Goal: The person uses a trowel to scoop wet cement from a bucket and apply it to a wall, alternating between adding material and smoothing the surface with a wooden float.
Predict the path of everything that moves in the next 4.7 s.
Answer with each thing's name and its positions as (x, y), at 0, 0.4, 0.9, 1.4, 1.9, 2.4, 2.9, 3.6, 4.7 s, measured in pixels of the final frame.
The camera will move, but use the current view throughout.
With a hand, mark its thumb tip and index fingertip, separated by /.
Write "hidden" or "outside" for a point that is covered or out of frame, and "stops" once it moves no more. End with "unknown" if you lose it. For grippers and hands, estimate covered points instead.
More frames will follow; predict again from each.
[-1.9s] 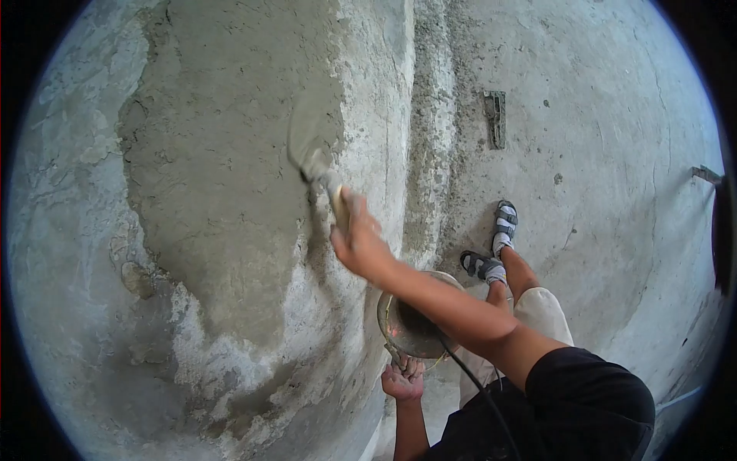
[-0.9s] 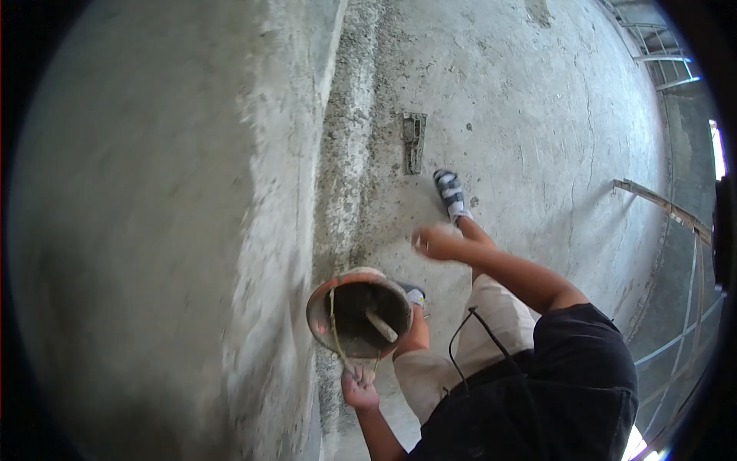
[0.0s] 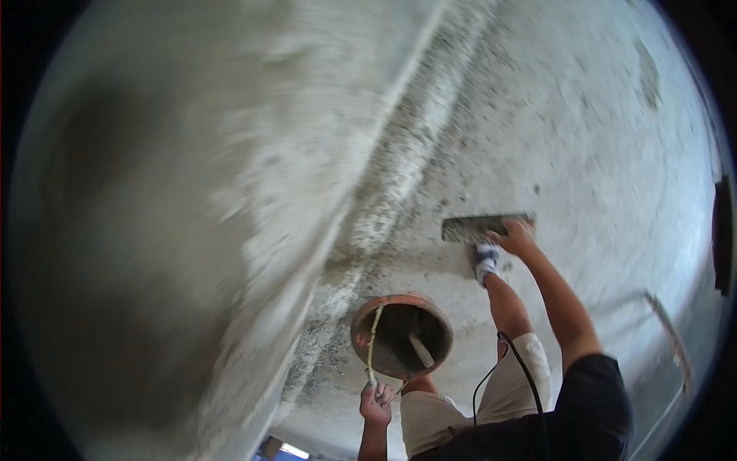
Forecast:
orange cement bucket: (402, 337) (372, 366) (349, 372) (360, 389) (369, 373) (360, 383) (357, 384) (360, 384) (383, 373)
pointed metal trowel: (419, 348) (390, 379) (366, 379) (378, 398) (386, 379) (378, 392) (374, 391) (378, 390) (402, 381)
rectangular wooden float: (486, 228) (367, 309) (244, 265) (204, 301) (335, 254) (144, 365) (292, 322) (322, 292) (120, 365)
left hand: (364, 386)/(375, 391) (355, 414)/(363, 418) (332, 411)/(343, 414) (337, 419)/(350, 423) (348, 415)/(360, 416) (348, 418)/(359, 420) (344, 419)/(355, 421) (345, 416)/(358, 418) (360, 409)/(373, 411)
right hand: (492, 236)/(504, 229) (394, 332)/(416, 321) (250, 293)/(264, 274) (212, 331)/(218, 314) (327, 260)/(334, 246) (154, 393)/(157, 384) (302, 325)/(314, 317) (324, 295)/(333, 290) (147, 414)/(154, 379)

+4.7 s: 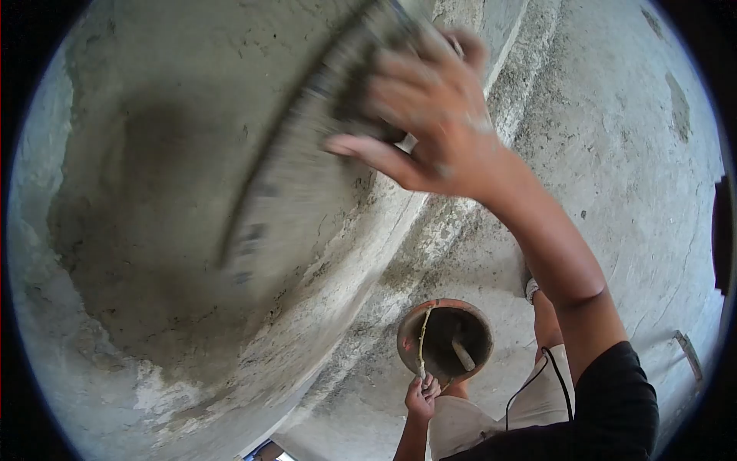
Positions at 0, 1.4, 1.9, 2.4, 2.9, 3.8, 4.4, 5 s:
orange cement bucket: (444, 341) (470, 304) (465, 337) outside outside hidden hidden hidden
pointed metal trowel: (461, 352) (486, 314) (480, 350) outside outside (558, 455) outside outside
rectangular wooden float: (317, 133) (477, 213) (506, 221) stops
left hand: (415, 378)/(425, 384) (448, 346)/(456, 355) (441, 374)/(450, 377) outside outside unknown
right hand: (346, 147)/(388, 116) (470, 216)/(473, 205) (525, 250)/(526, 247) (565, 430)/(567, 433) (621, 439)/(621, 435) outside/(563, 456) outside outside

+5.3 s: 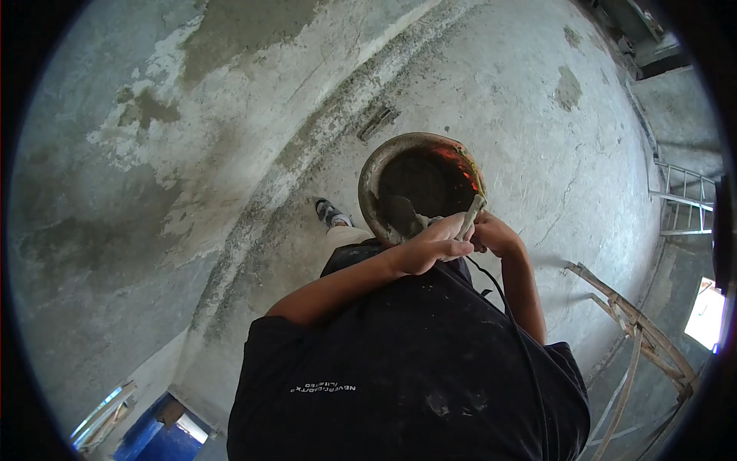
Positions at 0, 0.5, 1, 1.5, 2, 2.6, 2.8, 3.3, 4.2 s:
orange cement bucket: (421, 189) (402, 172) (319, 123) (264, 97) (257, 118) (275, 103) (273, 102) (258, 120) (263, 122)
pointed metal trowel: (417, 220) (458, 195) (408, 146) (315, 23) (274, 27) (268, 19) (253, 42) (271, 30) (268, 29)
left hand: (473, 246)/(470, 239) (395, 179)/(416, 188) (280, 112)/(310, 119) (219, 112)/(230, 102) (214, 118)/(230, 125) (220, 113)/(231, 122) (220, 110)/(232, 119) (218, 123)/(228, 134) (217, 129)/(228, 138)
right hand: (463, 231)/(462, 237) (499, 220)/(482, 221) (456, 172)/(440, 180) (321, 46)/(325, 44) (259, 56)/(280, 43) (252, 49)/(275, 35) (243, 71)/(264, 56) (257, 56)/(278, 44) (256, 60)/(276, 46)

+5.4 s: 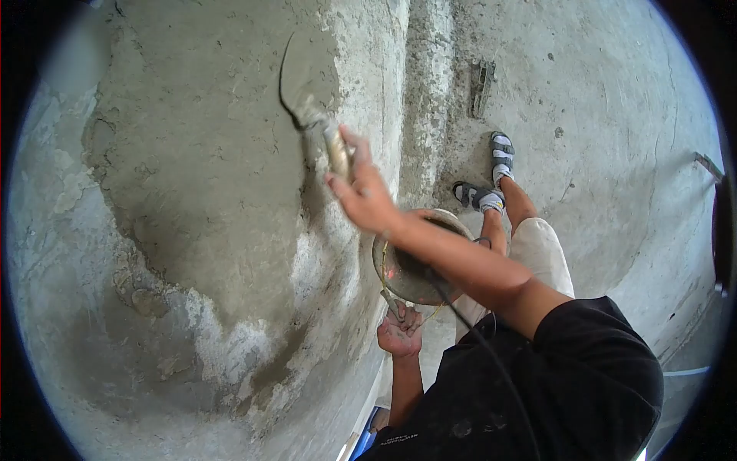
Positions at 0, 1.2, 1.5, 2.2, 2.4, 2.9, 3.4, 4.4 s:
orange cement bucket: (421, 260) (422, 279) (421, 324) (517, 279) (530, 268) (495, 264) (411, 282) (422, 263)
pointed metal trowel: (313, 111) (280, 98) (429, 247) (512, 245) (480, 241) (487, 282) (506, 136) (329, 111)
left hand: (382, 320)/(400, 315) (379, 330)/(400, 324) (361, 354)/(390, 351) (376, 447)/(446, 398) (387, 460)/(465, 399) (343, 438)/(424, 385) (307, 409)/(371, 373) (346, 349)/(386, 340)
right hand: (330, 177)/(347, 129) (327, 171)/(334, 118) (488, 294)/(478, 237) (559, 240)/(552, 222) (515, 231)/(516, 220) (558, 232)/(528, 230) (650, 155)/(565, 127) (344, 168)/(359, 129)

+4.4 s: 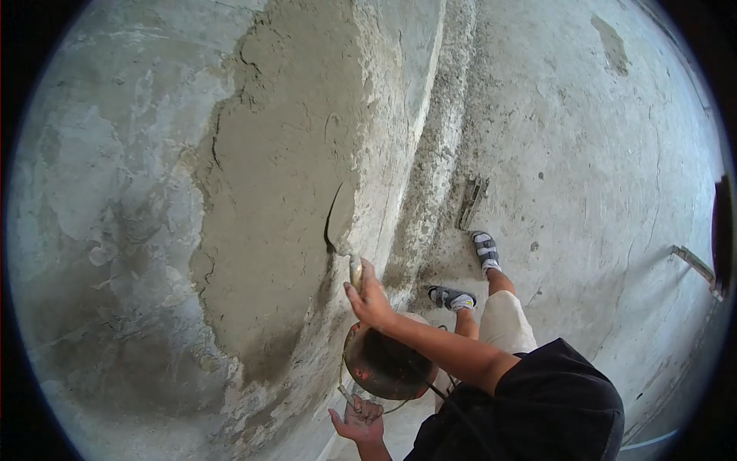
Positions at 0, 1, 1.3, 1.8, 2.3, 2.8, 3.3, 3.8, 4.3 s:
orange cement bucket: (390, 360) (399, 352) (401, 349) (394, 352) (400, 350) (410, 346) (408, 355) (409, 362) (387, 431)
pointed metal trowel: (344, 240) (417, 226) (383, 205) (368, 237) (349, 192) (357, 155) (384, 194) (403, 209) (472, 347)
left hand: (325, 409)/(356, 408) (335, 401)/(365, 401) (338, 399)/(368, 400) (338, 397)/(367, 399) (345, 396)/(373, 396) (351, 395)/(379, 396) (351, 400)/(380, 401) (353, 406)/(384, 402) (349, 448)/(368, 453)
right hand: (347, 287)/(363, 258) (438, 273)/(410, 255) (393, 250)/(388, 234) (374, 276)/(387, 257) (352, 232)/(366, 214) (358, 202)/(372, 183) (382, 228)/(392, 220) (402, 230)/(406, 232) (518, 361)/(508, 342)

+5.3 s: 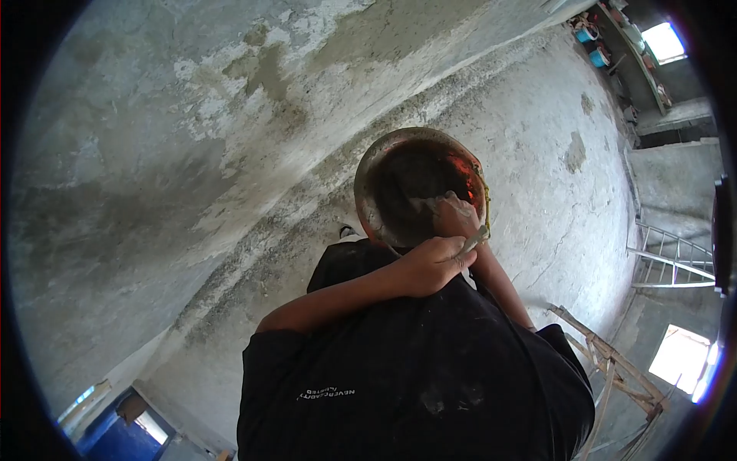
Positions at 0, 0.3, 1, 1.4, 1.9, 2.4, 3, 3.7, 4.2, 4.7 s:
orange cement bucket: (419, 189) (410, 191) (385, 164) (378, 147) (337, 172) (326, 199) (336, 186) (329, 188) (331, 188) (338, 187)
pointed metal trowel: (421, 204) (415, 221) (447, 201) (425, 157) (389, 91) (352, 105) (357, 89) (367, 111) (361, 85) (380, 73)
left hand: (475, 255)/(464, 264) (476, 260)/(465, 262) (393, 160)/(406, 192) (330, 116)/(358, 145) (281, 175)/(305, 189) (271, 194)/(294, 209) (276, 183)/(299, 198) (271, 185)/(292, 201) (276, 185)/(295, 200) (284, 179)/(302, 197)
right hand: (440, 217)/(443, 208) (442, 232)/(440, 221) (471, 232)/(464, 223) (446, 194)/(439, 185) (384, 112)/(386, 110) (345, 126)/(356, 123) (346, 111)/(360, 107) (356, 126)/(367, 126) (352, 108)/(366, 104) (366, 93)/(378, 92)

